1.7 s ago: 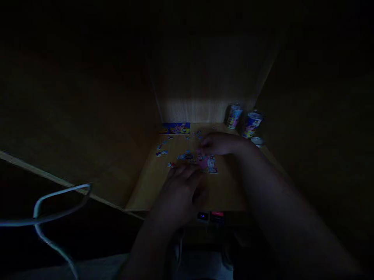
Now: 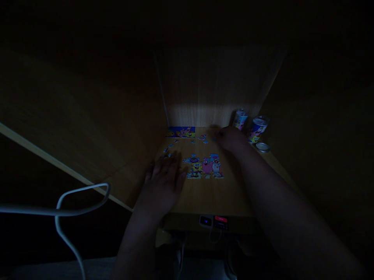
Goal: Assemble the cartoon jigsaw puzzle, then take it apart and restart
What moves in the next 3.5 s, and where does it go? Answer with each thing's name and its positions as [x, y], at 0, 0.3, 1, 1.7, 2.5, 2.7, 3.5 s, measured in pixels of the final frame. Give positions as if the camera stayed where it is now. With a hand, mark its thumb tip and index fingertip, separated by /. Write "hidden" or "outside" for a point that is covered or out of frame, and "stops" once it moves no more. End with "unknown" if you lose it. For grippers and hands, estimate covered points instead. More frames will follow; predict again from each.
small pink and blue jigsaw piece: hidden hidden hidden [201, 147] [202, 150] [204, 152] [206, 166]
left hand: [183, 174]/[180, 156] [178, 170]/[176, 161] [164, 174]/[173, 168] [163, 176]/[173, 167] [206, 185]/[212, 182] stops
right hand: [215, 134]/[218, 137] [214, 134]/[218, 138] [201, 145]/[197, 143] [203, 143]/[199, 144] [202, 151]/[201, 149] [204, 153]/[203, 153] [211, 175]/[209, 174]

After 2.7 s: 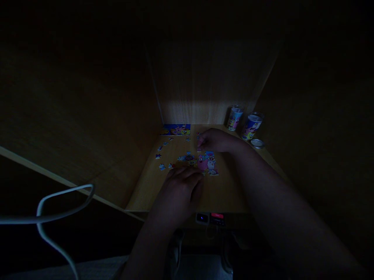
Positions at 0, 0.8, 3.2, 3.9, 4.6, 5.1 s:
small pink and blue jigsaw piece: [199, 149] [201, 164] hidden [217, 138] hidden hidden
left hand: [201, 184]/[207, 181] [201, 185]/[208, 182] [202, 184]/[203, 189] [201, 185]/[202, 189] [199, 181]/[200, 185] [197, 179]/[199, 183]
right hand: [199, 151]/[198, 151] [206, 172]/[204, 172] unknown

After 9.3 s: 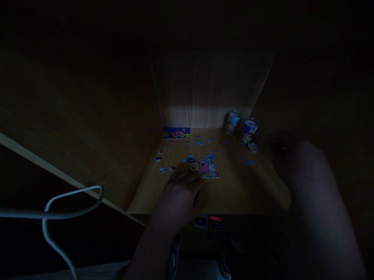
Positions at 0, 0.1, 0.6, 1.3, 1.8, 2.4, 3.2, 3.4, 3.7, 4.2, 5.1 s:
left hand: [200, 189]/[205, 189] [200, 190]/[205, 191] [200, 191]/[205, 193] [185, 189]/[188, 194] [186, 189]/[189, 191] [188, 185]/[192, 175] [191, 182]/[193, 175] [191, 183]/[193, 177] stops
right hand: [269, 144]/[265, 142] [275, 157]/[270, 157] [263, 173]/[259, 166] [253, 171]/[248, 163] [247, 171]/[241, 161] [237, 167]/[236, 157] [236, 167]/[237, 158] [235, 167]/[236, 157] [235, 168]/[236, 158] [239, 169]/[249, 160] [243, 167]/[249, 163]

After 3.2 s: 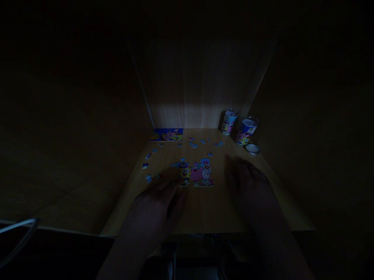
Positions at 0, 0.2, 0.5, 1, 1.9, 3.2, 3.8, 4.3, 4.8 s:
right hand: [233, 174]/[234, 162] [232, 174]/[233, 162] [232, 174]/[232, 163] [236, 175]/[247, 164] [241, 174]/[247, 168] stops

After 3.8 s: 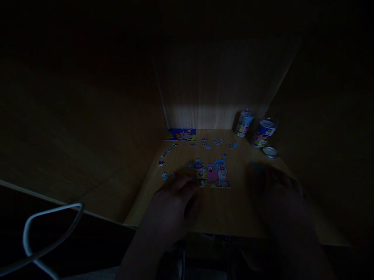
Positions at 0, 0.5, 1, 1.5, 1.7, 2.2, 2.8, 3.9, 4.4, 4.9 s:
right hand: [257, 176]/[262, 174] [258, 177]/[263, 173] [257, 178]/[263, 171] [256, 178]/[262, 171] [256, 178]/[261, 170] [257, 180]/[263, 171] [224, 138]/[228, 140] [221, 145]/[223, 143] [223, 145]/[223, 141] [223, 146]/[223, 145]

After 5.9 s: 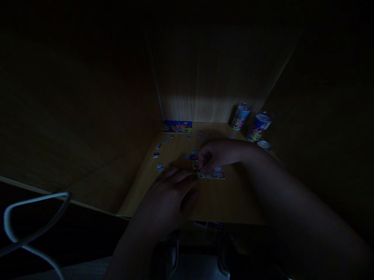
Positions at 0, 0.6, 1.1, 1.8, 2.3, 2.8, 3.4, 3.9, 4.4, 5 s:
small multicolored jigsaw piece: [199, 168] [203, 147] [204, 145] [205, 141] stops
left hand: [196, 191]/[202, 184] [203, 191]/[209, 180] stops
right hand: [205, 174]/[203, 172] [201, 151]/[209, 154] [202, 147]/[209, 152] [202, 143]/[209, 149] [224, 119]/[228, 129] [219, 124]/[224, 133] [217, 144]/[224, 142] [219, 138]/[225, 137] [220, 133]/[214, 131] [212, 139]/[204, 140]

